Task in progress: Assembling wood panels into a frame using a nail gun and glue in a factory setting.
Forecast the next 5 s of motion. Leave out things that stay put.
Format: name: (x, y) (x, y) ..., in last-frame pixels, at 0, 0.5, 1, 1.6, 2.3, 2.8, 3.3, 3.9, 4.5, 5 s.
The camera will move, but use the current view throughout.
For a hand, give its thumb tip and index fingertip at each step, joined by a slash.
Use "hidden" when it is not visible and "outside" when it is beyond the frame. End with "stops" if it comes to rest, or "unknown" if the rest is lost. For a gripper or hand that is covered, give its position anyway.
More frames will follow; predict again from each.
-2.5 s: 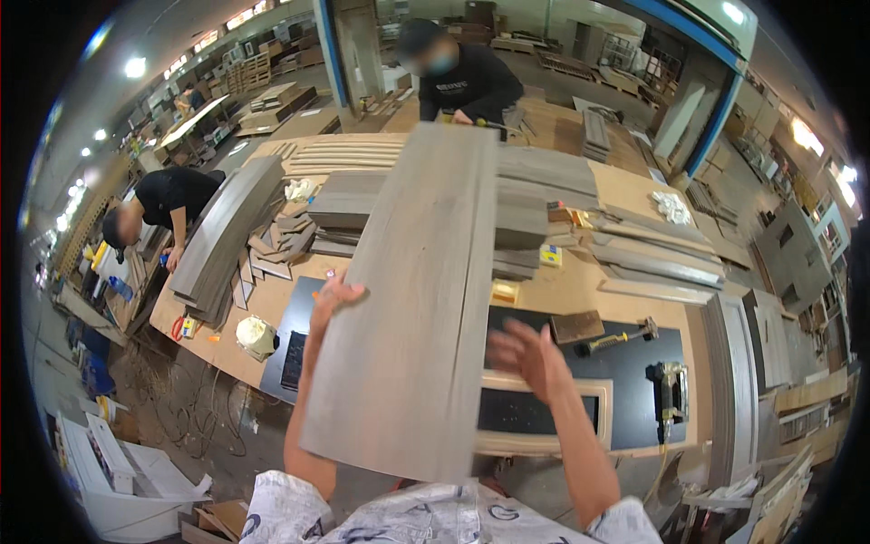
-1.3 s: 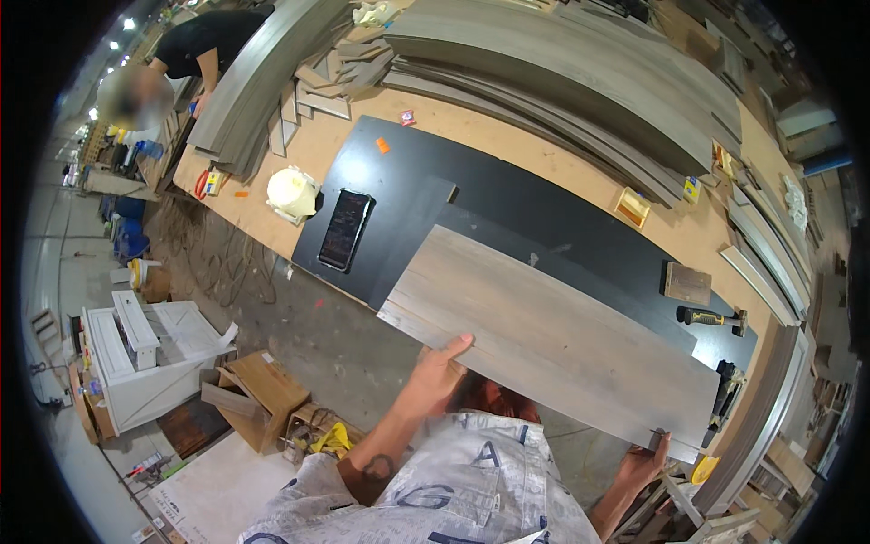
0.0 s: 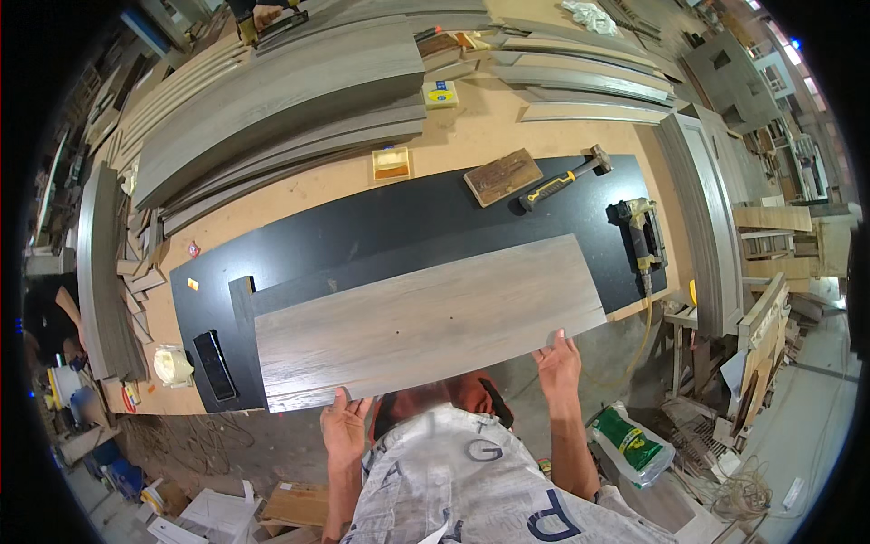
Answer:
grey wood-grain panel: (428, 324) (417, 323) (411, 323) (426, 311) (442, 309) (446, 311) (445, 314) (400, 346) (392, 351) (420, 334)
left hand: (339, 392)/(343, 377) (347, 400)/(364, 397) (331, 389)/(332, 376) (324, 393)/(324, 382) (288, 332)/(270, 335) (291, 331)/(268, 337) (301, 315)/(292, 331) (334, 392)/(334, 397) (336, 398)/(345, 399) (370, 383)/(368, 382)
right hand: (563, 332)/(559, 328) (555, 321)/(545, 339) (605, 268)/(596, 271) (618, 258)/(611, 256) (585, 258)/(595, 250) (588, 255)/(600, 249) (588, 249)/(597, 251) (336, 303)/(327, 284) (301, 305)/(294, 294) (362, 294)/(351, 278)

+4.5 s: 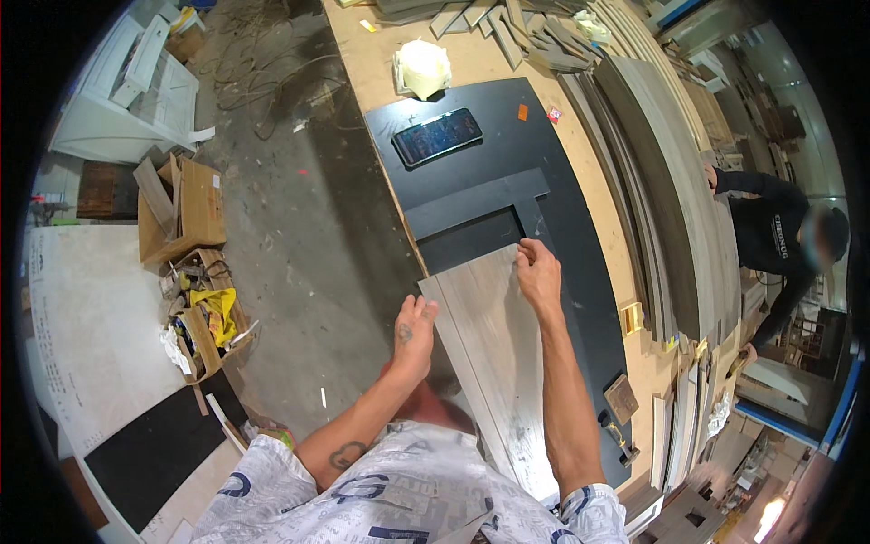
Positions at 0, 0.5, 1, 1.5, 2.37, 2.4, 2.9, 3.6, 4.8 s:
grey wood-grain panel: (496, 356) (494, 352) (491, 365) (494, 378) (486, 363) (488, 364) (485, 366) (490, 372) (485, 359)
left hand: (433, 303)/(410, 298) (458, 339)/(437, 324) (499, 479)/(499, 470) (508, 489)/(510, 486) (468, 251)/(458, 232) (476, 251)/(468, 231) (470, 244)/(464, 222) (435, 240)/(429, 221) (476, 234)/(467, 214)
right hand: (521, 253)/(525, 242) (537, 315)/(544, 298) (570, 465)/(576, 453) (576, 459)/(577, 450) (534, 483)/(541, 479) (536, 484)/(542, 481) (546, 485)/(549, 484) (532, 494)/(535, 494) (556, 473)/(558, 475)

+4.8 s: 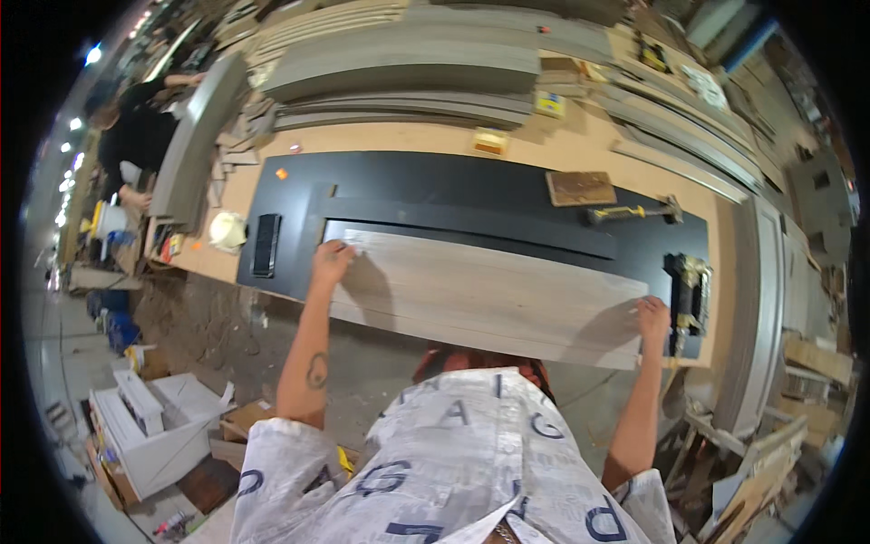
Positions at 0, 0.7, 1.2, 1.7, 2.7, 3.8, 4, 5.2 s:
grey wood-grain panel: (485, 296) (488, 298) (489, 301) (483, 298) (481, 309) (514, 318) (512, 318) (492, 327)
yellow pneumatic nail gun: (688, 295) (688, 295) (688, 295) (688, 295) (697, 289) (673, 344) stops
left hand: (353, 249)/(341, 246) (346, 229)/(341, 233) (347, 233)/(340, 238) (349, 266)/(339, 272) (379, 360)/(365, 357) (580, 370)/(580, 374) (547, 374)/(543, 378) (317, 257)/(293, 252)
right hand: (639, 302)/(647, 301) (638, 291)/(646, 294) (638, 290)/(646, 293) (628, 323)/(639, 321) (677, 297)/(701, 287) (666, 356)/(668, 355) (670, 354)/(673, 361) (664, 353)/(666, 359)

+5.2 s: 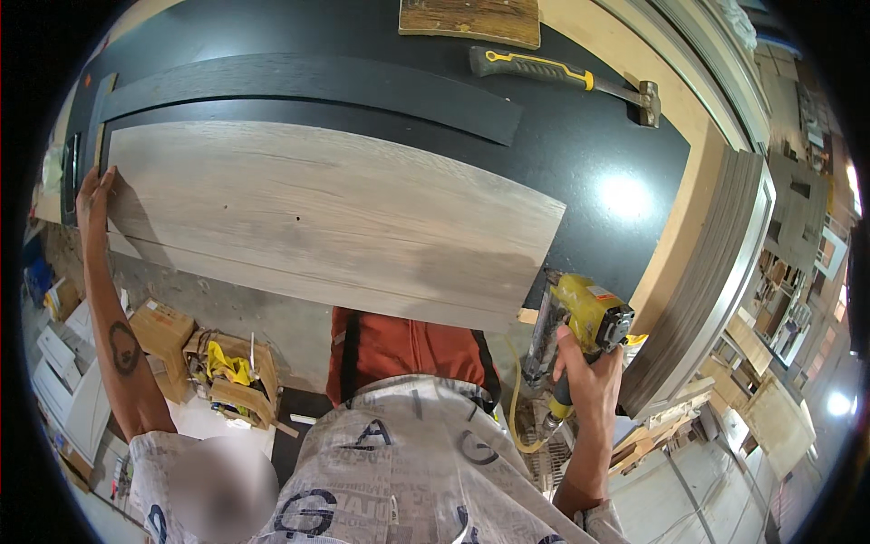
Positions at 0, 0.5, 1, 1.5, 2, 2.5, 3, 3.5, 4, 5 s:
yellow pneumatic nail gun: (580, 324) (584, 324) (582, 328) (580, 329) (589, 317) (610, 268) (610, 266) (610, 253) (618, 311) (543, 377)
left hand: (109, 170)/(97, 168) (110, 173)/(96, 170) (158, 266)/(142, 274) (233, 290)/(247, 279) (245, 287)/(247, 286) (243, 289)/(247, 289) (243, 290)/(246, 290) (244, 289)/(245, 287) (455, 315)/(461, 322) (460, 317)/(467, 323)
right hand: (564, 331)/(566, 335) (569, 329)/(571, 332) (565, 335)/(572, 331) (564, 336)/(568, 339) (576, 329)/(580, 330) (602, 275)/(603, 286) (601, 275)/(601, 285) (601, 262)/(602, 269) (602, 320)/(607, 320) (525, 395)/(532, 385)

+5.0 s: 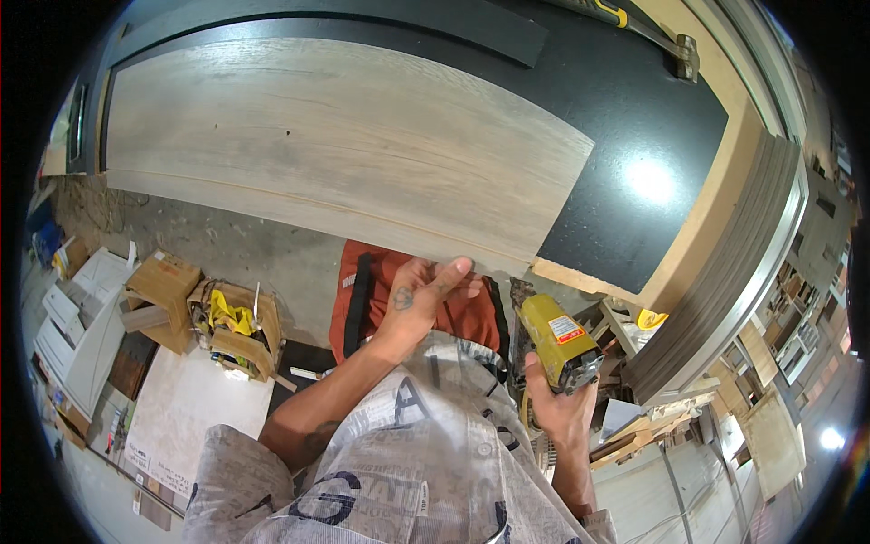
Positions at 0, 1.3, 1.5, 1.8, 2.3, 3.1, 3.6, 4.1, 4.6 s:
grey wood-grain panel: (326, 143) (325, 141) (324, 135) (323, 138) (320, 140) (304, 135) (292, 136) (219, 123) (255, 128)
yellow pneumatic nail gun: (555, 340) (531, 362) (476, 347) (436, 327) (418, 324) (510, 203) (526, 144) (513, 159) (321, 164)
left hand: (466, 261)/(474, 270) (337, 222)/(343, 239) (337, 225)/(349, 234) (360, 234)/(371, 236) (363, 239)/(370, 243) (366, 236)/(375, 247) (374, 241)/(381, 248) (303, 168)/(308, 142) (270, 50)/(274, 44)
right hand: (532, 358)/(541, 349) (505, 374)/(512, 369) (448, 362)/(457, 354) (402, 343)/(415, 330) (385, 337)/(398, 330) (490, 200)/(490, 214) (513, 139)/(509, 173) (492, 157)/(497, 171) (292, 170)/(309, 187)

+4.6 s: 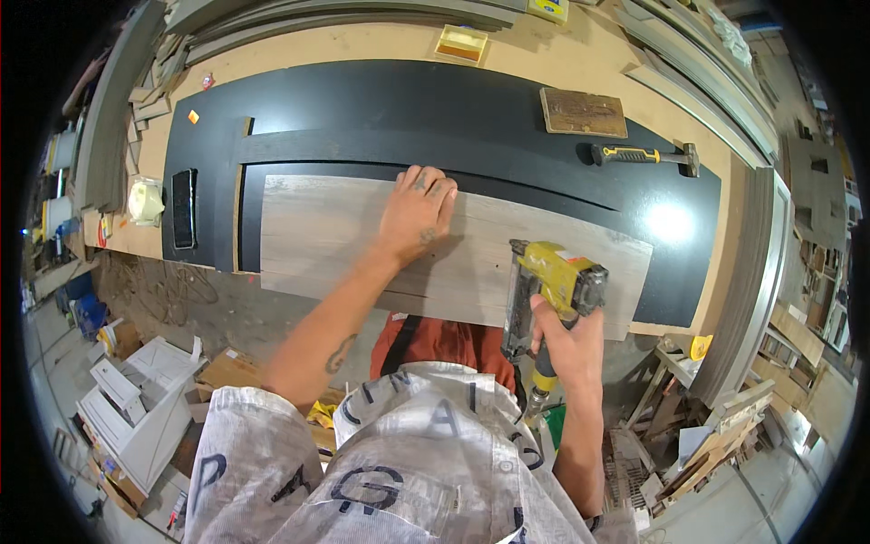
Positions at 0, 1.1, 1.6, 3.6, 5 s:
grey wood-grain panel: (455, 256) (401, 238) (422, 246) (366, 239) (363, 241)
yellow pneumatic nail gun: (553, 288) (501, 230) (524, 309) (368, 327) (372, 197)
left hand: (455, 194)/(453, 188) (463, 211)/(461, 192) (431, 312)/(445, 274) (309, 283)/(328, 292) (330, 291)/(347, 303)
right hand: (539, 292)/(541, 301) (491, 233)/(494, 248) (513, 313)/(514, 314) (355, 347)/(371, 349) (361, 207)/(378, 218)

